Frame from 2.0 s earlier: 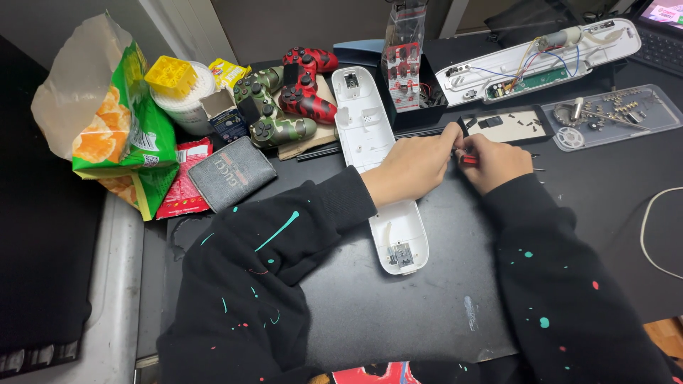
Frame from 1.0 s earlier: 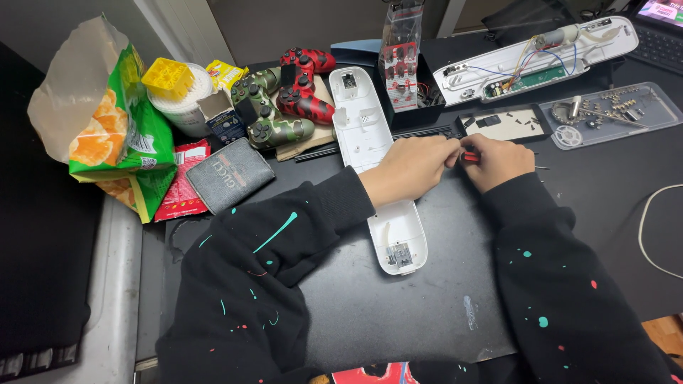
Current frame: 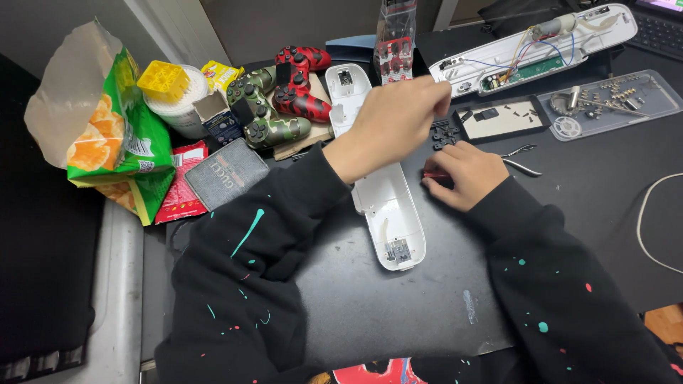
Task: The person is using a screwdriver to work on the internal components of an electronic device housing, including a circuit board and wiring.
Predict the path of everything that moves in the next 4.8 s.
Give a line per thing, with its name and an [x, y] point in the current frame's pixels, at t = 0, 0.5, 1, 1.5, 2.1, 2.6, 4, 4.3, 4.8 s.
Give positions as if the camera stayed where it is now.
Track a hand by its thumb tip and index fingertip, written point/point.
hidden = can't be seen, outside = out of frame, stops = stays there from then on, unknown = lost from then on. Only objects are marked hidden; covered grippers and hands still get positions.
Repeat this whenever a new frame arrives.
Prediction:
empty white plastic housing shell: [376, 173] [376, 173] [376, 173] [376, 173] [376, 173] [376, 173] [378, 183] [480, 57] [582, 18]
white housing with circuit board and wires: [534, 52] [534, 52] [534, 45] [535, 51] [524, 10] [432, 95] [306, 2] outside [343, 23]
left hand: [427, 105]/[436, 115] [397, 78]/[420, 83] [389, 67]/[411, 71] [387, 61]/[409, 64] [401, 115]/[411, 130] [455, 122]/[437, 66] [380, 16]/[376, 69] [354, 3]/[366, 71] [432, 65]/outside
right hand: [425, 181]/[432, 171] [494, 86]/[480, 47] [509, 87]/[468, 44] [509, 81]/[477, 51] [512, 59]/[475, 4] [437, 132]/[354, 69] [406, 200]/[413, 207] [507, 72]/[481, 96] [552, 58]/[537, 53]

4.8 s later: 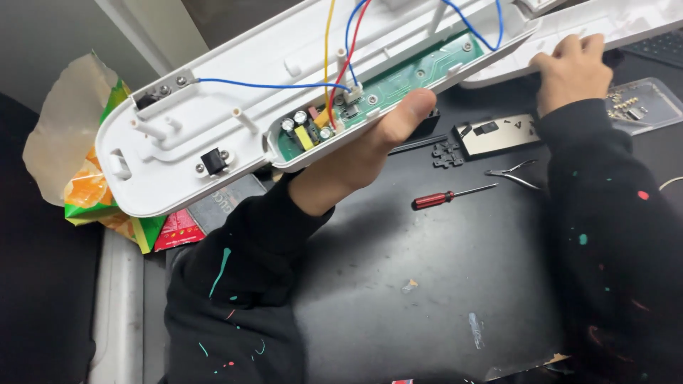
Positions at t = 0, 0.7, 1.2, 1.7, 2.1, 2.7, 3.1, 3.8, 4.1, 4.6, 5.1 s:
red-handled screwdriver: [444, 196] [444, 196] [444, 196] [444, 196] [444, 196] [444, 196] [427, 205] [464, 152] [506, 131] [494, 151] [383, 288]
empty white plastic housing shell: [582, 32] [557, 44] [528, 59] stops
white housing with circuit board and wires: [336, 83] [420, 115] [461, 160] [460, 205] [427, 259] [410, 265] [397, 257] [396, 240] [396, 239] [403, 239] [431, 231]
left hand: [430, 103]/[433, 33] [491, 146]/[505, 81] [516, 208]/[537, 154] [429, 173]/[462, 171] [414, 245]/[420, 242] [408, 245]/[413, 236] [397, 236]/[405, 223] [381, 218]/[388, 210] [371, 217]/[382, 211] [383, 215]/[383, 214] [388, 200]/[386, 201]
right hand: [552, 70]/[537, 66] [527, 49]/[534, 21] [663, 92]/[586, 69] [588, 158]/[571, 138] [522, 203]/[506, 206] [443, 197]/[434, 187] [428, 202]/[421, 192] [466, 147]/[453, 137] [516, 122]/[499, 115] [482, 152]/[476, 137] [365, 276]/[373, 263]

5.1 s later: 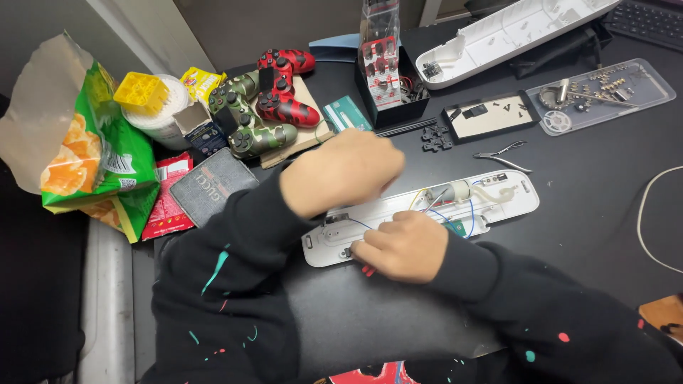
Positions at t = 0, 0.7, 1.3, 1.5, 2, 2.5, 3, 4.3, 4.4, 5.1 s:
red-handled screwdriver: [370, 269] [411, 271] [421, 286] [424, 285] [420, 275] [418, 272] [423, 270] [423, 267] stops
left hand: [378, 185]/[376, 186] [360, 240]/[354, 249] [367, 254]/[361, 265] [365, 254]/[359, 267] [369, 257]/[360, 272] [364, 254]/[357, 269] [364, 253]/[357, 265] [368, 253]/[361, 263] [370, 253]/[366, 262] [373, 255]/[370, 261]
right hand: [355, 260]/[364, 248] [393, 273]/[393, 258] [404, 287]/[395, 265] [406, 288]/[395, 265] [400, 272]/[393, 253] [397, 258]/[395, 249] [401, 264]/[392, 246] [399, 258]/[393, 242] [399, 259]/[392, 243] [395, 244]/[393, 242]

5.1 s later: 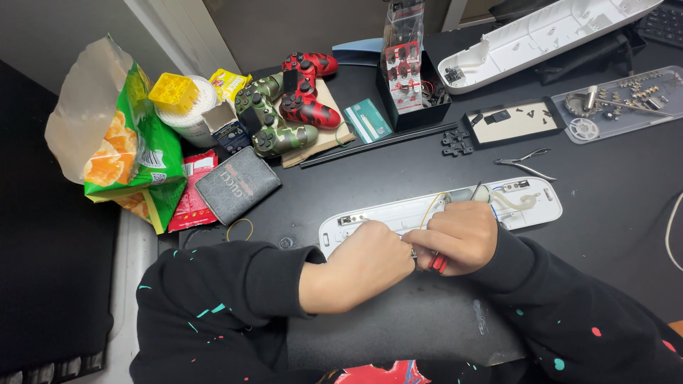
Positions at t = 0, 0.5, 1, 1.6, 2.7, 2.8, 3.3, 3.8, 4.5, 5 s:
left hand: [389, 254]/[386, 260] [363, 266]/[377, 285] [364, 259]/[377, 278] [364, 260]/[373, 283] [376, 243]/[369, 244] [377, 244]/[370, 244] [378, 248]/[368, 247] [376, 249]/[365, 252] [375, 248]/[367, 251] [375, 248]/[367, 245]
right hand: [414, 243]/[411, 241] [422, 234]/[409, 236] [423, 232]/[407, 234] [422, 232]/[407, 234] [412, 237]/[405, 234] stops

